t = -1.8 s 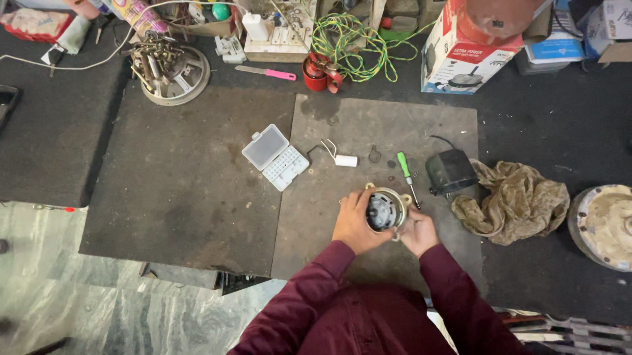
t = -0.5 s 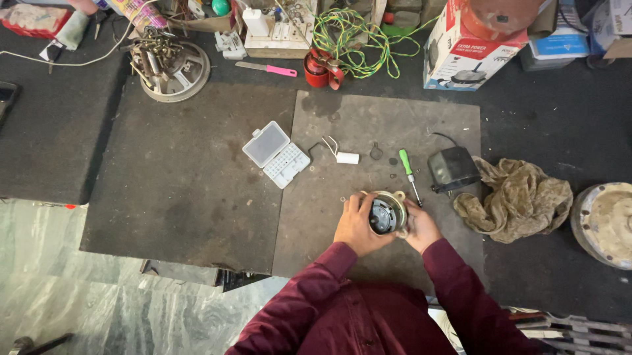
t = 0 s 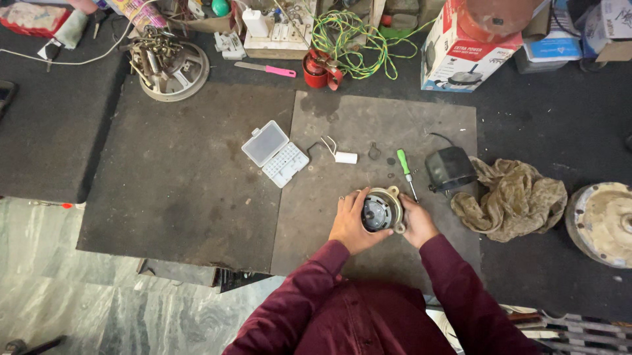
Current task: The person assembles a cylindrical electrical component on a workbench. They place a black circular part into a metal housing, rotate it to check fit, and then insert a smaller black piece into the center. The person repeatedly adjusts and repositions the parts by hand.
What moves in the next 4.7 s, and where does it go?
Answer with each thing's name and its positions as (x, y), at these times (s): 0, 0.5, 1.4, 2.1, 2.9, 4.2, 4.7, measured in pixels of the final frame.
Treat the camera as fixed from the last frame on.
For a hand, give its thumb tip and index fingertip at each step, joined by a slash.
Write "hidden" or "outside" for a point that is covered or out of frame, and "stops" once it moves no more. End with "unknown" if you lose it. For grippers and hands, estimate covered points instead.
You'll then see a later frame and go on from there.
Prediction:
black slotted motor end cover: (375, 213) (374, 212) (369, 210) (369, 209) (369, 209) (357, 208) (357, 208)
left hand: (388, 234)/(367, 188) (388, 232)/(364, 187) (380, 231)/(365, 190) (379, 230)/(364, 189) (378, 229)/(365, 188) (372, 230)/(352, 189) (371, 229)/(354, 189)
right hand: (402, 196)/(391, 193) (400, 196)/(391, 194) (393, 210)/(387, 202) (391, 216)/(385, 207) (392, 215)/(385, 210) (388, 216)/(379, 207) (388, 214)/(381, 208)

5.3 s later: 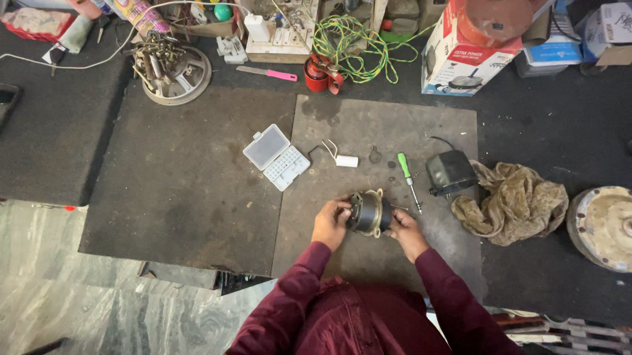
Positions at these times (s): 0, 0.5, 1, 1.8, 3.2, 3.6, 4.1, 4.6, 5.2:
black slotted motor end cover: (360, 212) (360, 212) (361, 213) (378, 219) (384, 210) stops
motor stator in flanged metal housing: (375, 213) (377, 212) (378, 213) (391, 216) (379, 201) stops
black cup-shaped motor cover: (385, 215) (386, 215) (388, 212) (399, 215) hidden hidden hidden hidden hidden
long thin metal bolt: hidden hidden hidden hidden (392, 197) (394, 202) (392, 203) (392, 211) (396, 205)
left hand: (347, 213)/(346, 207) (348, 212)/(346, 207) (375, 230)/(356, 191) (388, 238)/(379, 198) (375, 206)/(366, 183) (376, 208)/(365, 187) (376, 210)/(365, 189) stops
right hand: (387, 215)/(380, 212) (390, 219)/(384, 215) (404, 208)/(394, 198) (402, 198)/(390, 199) (406, 205)/(405, 199) (405, 210)/(406, 205) (396, 211)/(400, 205) (398, 213)/(402, 208) (411, 208)/(411, 205)

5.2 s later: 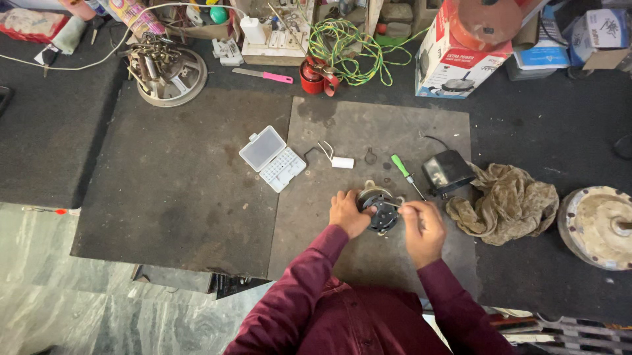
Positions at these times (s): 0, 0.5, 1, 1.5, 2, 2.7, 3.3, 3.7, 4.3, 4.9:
black slotted motor end cover: (380, 212) (377, 207) (372, 199) (369, 198) (371, 204) (414, 190) (416, 194) (416, 206) (425, 193) (425, 193)
motor stator in flanged metal housing: (373, 201) (371, 200) (366, 201) (361, 199) (361, 201) (371, 207) (373, 205) (368, 196) (368, 192) (359, 201)
left hand: (373, 212)/(359, 193) (369, 206)/(355, 192) (363, 194)/(351, 184) (348, 202)/(337, 192) (349, 198)/(353, 191) (350, 196)/(353, 192) (364, 207)/(353, 193) (354, 195)/(333, 182) (364, 214)/(371, 183) (352, 193)/(347, 193)
right hand: (407, 207)/(407, 205) (396, 190)/(399, 193) (379, 218)/(382, 185) (359, 215)/(376, 179) (367, 226)/(373, 191) (398, 198)/(422, 173) (406, 197)/(426, 183) (387, 209)/(394, 200) (381, 202)/(384, 193) (355, 215)/(374, 177)

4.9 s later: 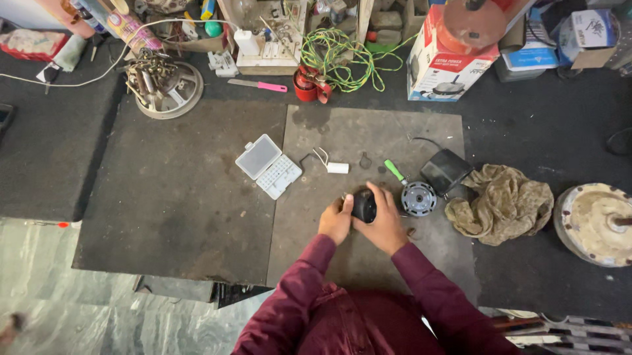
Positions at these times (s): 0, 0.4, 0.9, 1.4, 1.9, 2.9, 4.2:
motor stator in flanged metal housing: (355, 208) (355, 214) (361, 212) (354, 200) (371, 216) (367, 215) (369, 220)
black cup-shaped motor cover: (365, 205) (368, 219) (399, 211) (391, 215) (383, 233) (387, 218) (389, 217)
left hand: (349, 200)/(344, 201) (350, 199)/(347, 205) (355, 201)/(346, 202) (341, 198)/(361, 194) (347, 207)/(346, 228) (376, 238)/(362, 192) (373, 209)/(352, 195)
right hand: (352, 222)/(369, 184) (359, 236)/(362, 203) (383, 220)/(407, 186) (407, 202)/(386, 197) (396, 213)/(376, 208) (396, 203)/(377, 201) (404, 202)/(384, 198)

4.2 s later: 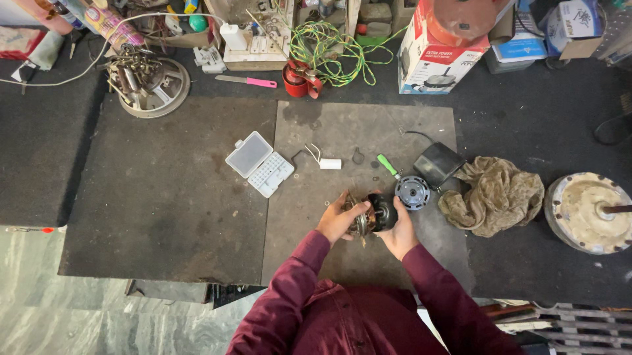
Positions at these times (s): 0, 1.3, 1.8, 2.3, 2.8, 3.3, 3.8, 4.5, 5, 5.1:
motor stator in flanged metal housing: (361, 216) (355, 217) (345, 222) (355, 215) (353, 215) (360, 211) (365, 203) (359, 205) (356, 214) (355, 216)
black cup-shaped motor cover: (382, 212) (369, 214) (360, 213) (365, 211) (364, 211) (367, 217) (369, 212) (370, 223) hidden hidden
left hand: (365, 205)/(344, 191) (360, 202)/(347, 190) (335, 206)/(348, 204) (349, 198)/(346, 187) (350, 197)/(346, 188) (364, 199)/(357, 186) (367, 230)/(368, 193) (355, 227)/(367, 217) (356, 230)/(336, 203) (354, 229)/(335, 201)
right hand: (397, 197)/(376, 193) (385, 203)/(376, 189) (368, 214)/(367, 199) (367, 210)/(366, 190) (367, 212)/(369, 192) (371, 213)/(376, 198) (384, 206)/(386, 181) (364, 231)/(376, 213) (382, 214)/(391, 205) (391, 208)/(408, 189)

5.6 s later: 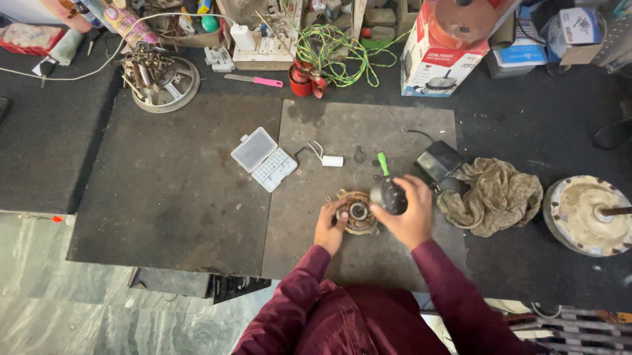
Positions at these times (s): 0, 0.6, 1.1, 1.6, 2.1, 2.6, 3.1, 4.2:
black slotted motor end cover: (390, 196) (362, 212) (362, 211) (360, 214) (358, 214) (356, 217) (361, 219) (353, 214)
right hand: (375, 208)/(396, 182) (349, 230)/(359, 198) (350, 229)/(362, 196) (348, 232)/(361, 199) (350, 236)/(366, 195) (372, 210)/(381, 195) (374, 212)/(374, 206) (351, 234)/(355, 194)

